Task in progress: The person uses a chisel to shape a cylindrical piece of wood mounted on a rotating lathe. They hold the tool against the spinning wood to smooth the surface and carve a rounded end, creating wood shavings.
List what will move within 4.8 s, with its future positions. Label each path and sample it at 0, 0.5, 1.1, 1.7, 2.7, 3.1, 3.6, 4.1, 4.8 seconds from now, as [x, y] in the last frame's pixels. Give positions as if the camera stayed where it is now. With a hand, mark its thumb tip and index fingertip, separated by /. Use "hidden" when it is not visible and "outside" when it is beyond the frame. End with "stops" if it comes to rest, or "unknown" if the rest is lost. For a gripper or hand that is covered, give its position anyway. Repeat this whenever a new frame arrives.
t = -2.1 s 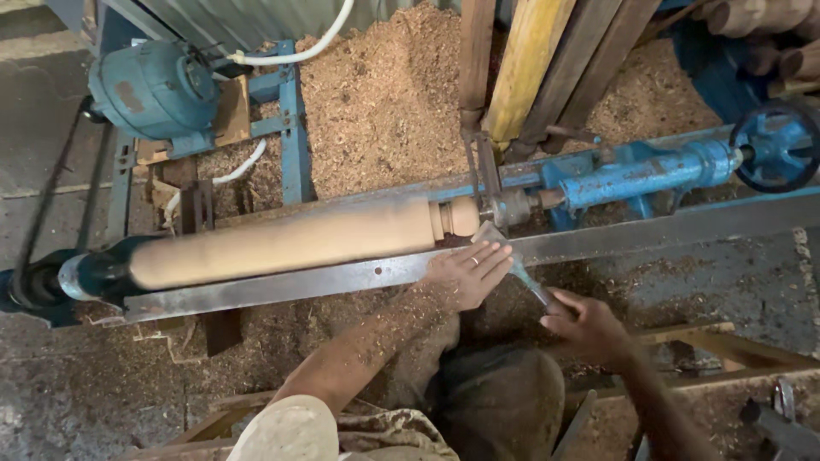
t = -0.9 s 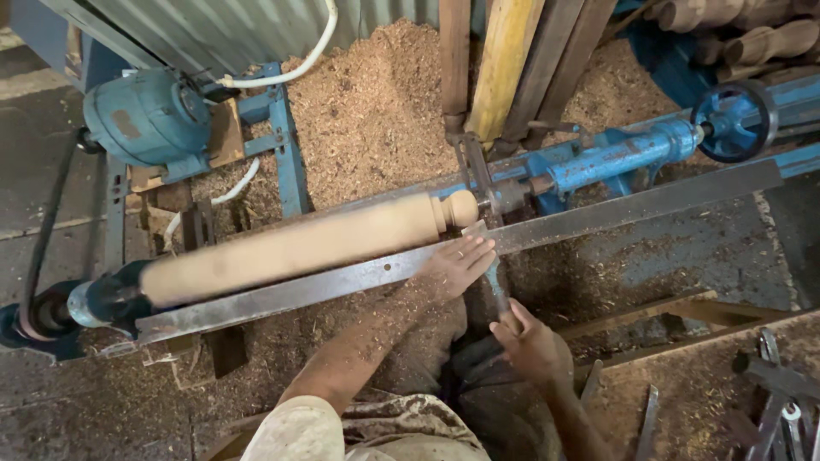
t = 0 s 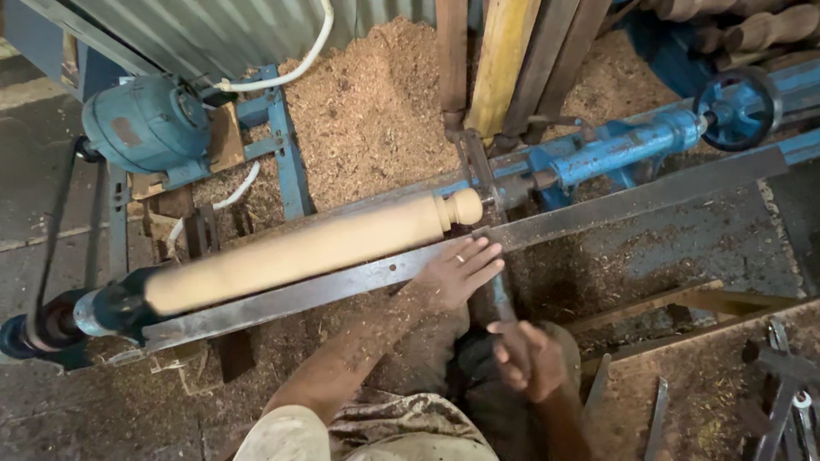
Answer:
wide chisel with blue neck and wooden handle: [500, 295] [533, 254] [507, 279] [479, 296] [478, 295] [499, 287] [501, 288] [495, 286] [638, 359]
left hand: [473, 280]/[498, 260] [490, 274]/[509, 248] [485, 270]/[497, 251] [472, 280]/[487, 257] [475, 280]/[487, 258] [477, 281]/[495, 257] [470, 283]/[488, 260] [470, 281]/[483, 259] [440, 300]/[453, 285]
right hand: [521, 322]/[492, 327] [565, 277]/[556, 261] [519, 323]/[518, 298] [469, 329]/[474, 309] [464, 328]/[466, 314] [497, 327]/[498, 308] [506, 327]/[506, 304] [501, 326]/[505, 302] [617, 396]/[617, 383]

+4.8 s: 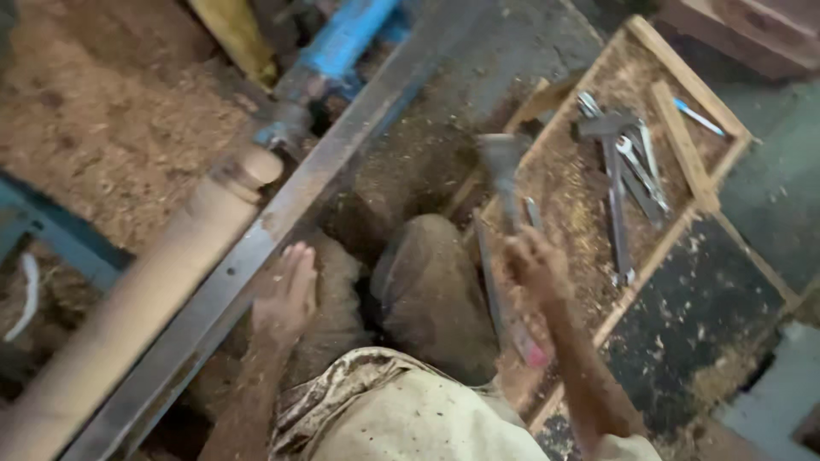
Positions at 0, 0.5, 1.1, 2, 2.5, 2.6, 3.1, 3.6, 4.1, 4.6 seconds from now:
wide chisel with blue neck and wooden handle: [510, 205] [564, 235] [560, 243] stops
narrow flat steel chisel: [534, 218] [534, 218] [483, 210] [329, 248] [328, 250] [328, 251] [501, 241] [509, 277] stops
long dark steel turning tool: [491, 282] [491, 282] [491, 282] [491, 282] [491, 282] [491, 282] [491, 282] [477, 274] [500, 252] [482, 222]
pink-red sandpaper strip: [528, 347] [528, 347] [528, 347] [528, 347] [528, 347] [528, 347] [528, 347] [528, 347] [528, 347] [453, 279]
left hand: [309, 274]/[309, 253] [319, 290]/[316, 269] [329, 289]/[328, 252] [320, 243]/[316, 213] [319, 241]/[317, 211] [319, 241]/[317, 212] [320, 296]/[314, 276] [323, 312]/[318, 293] [324, 308]/[319, 289] [366, 275]/[355, 239]
right hand: [508, 247]/[505, 235] [542, 282]/[548, 274] [459, 259]/[463, 241] [351, 278]/[342, 256] [349, 278]/[336, 254] [351, 278]/[338, 255] [509, 281]/[516, 259] [480, 332]/[487, 310] [507, 303]/[516, 292] [447, 269]/[442, 250]

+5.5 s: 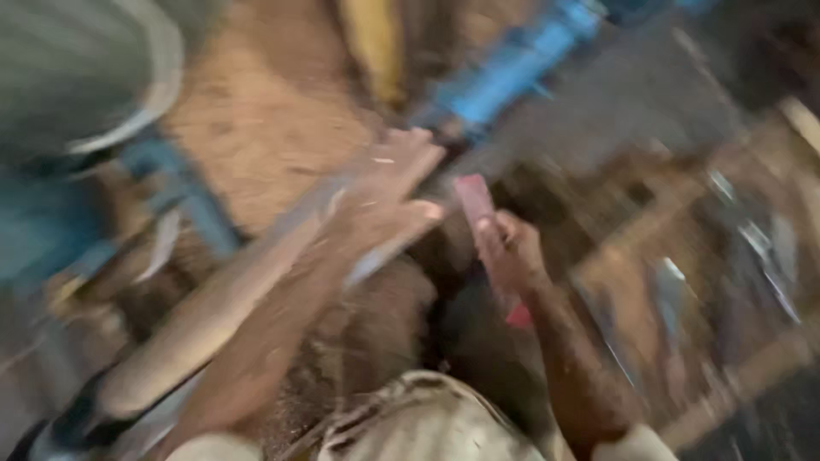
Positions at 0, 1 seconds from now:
left hand: [433, 213]/[431, 153] [569, 369]/[592, 329]
right hand: [486, 224]/[486, 237] [634, 364]/[634, 352]

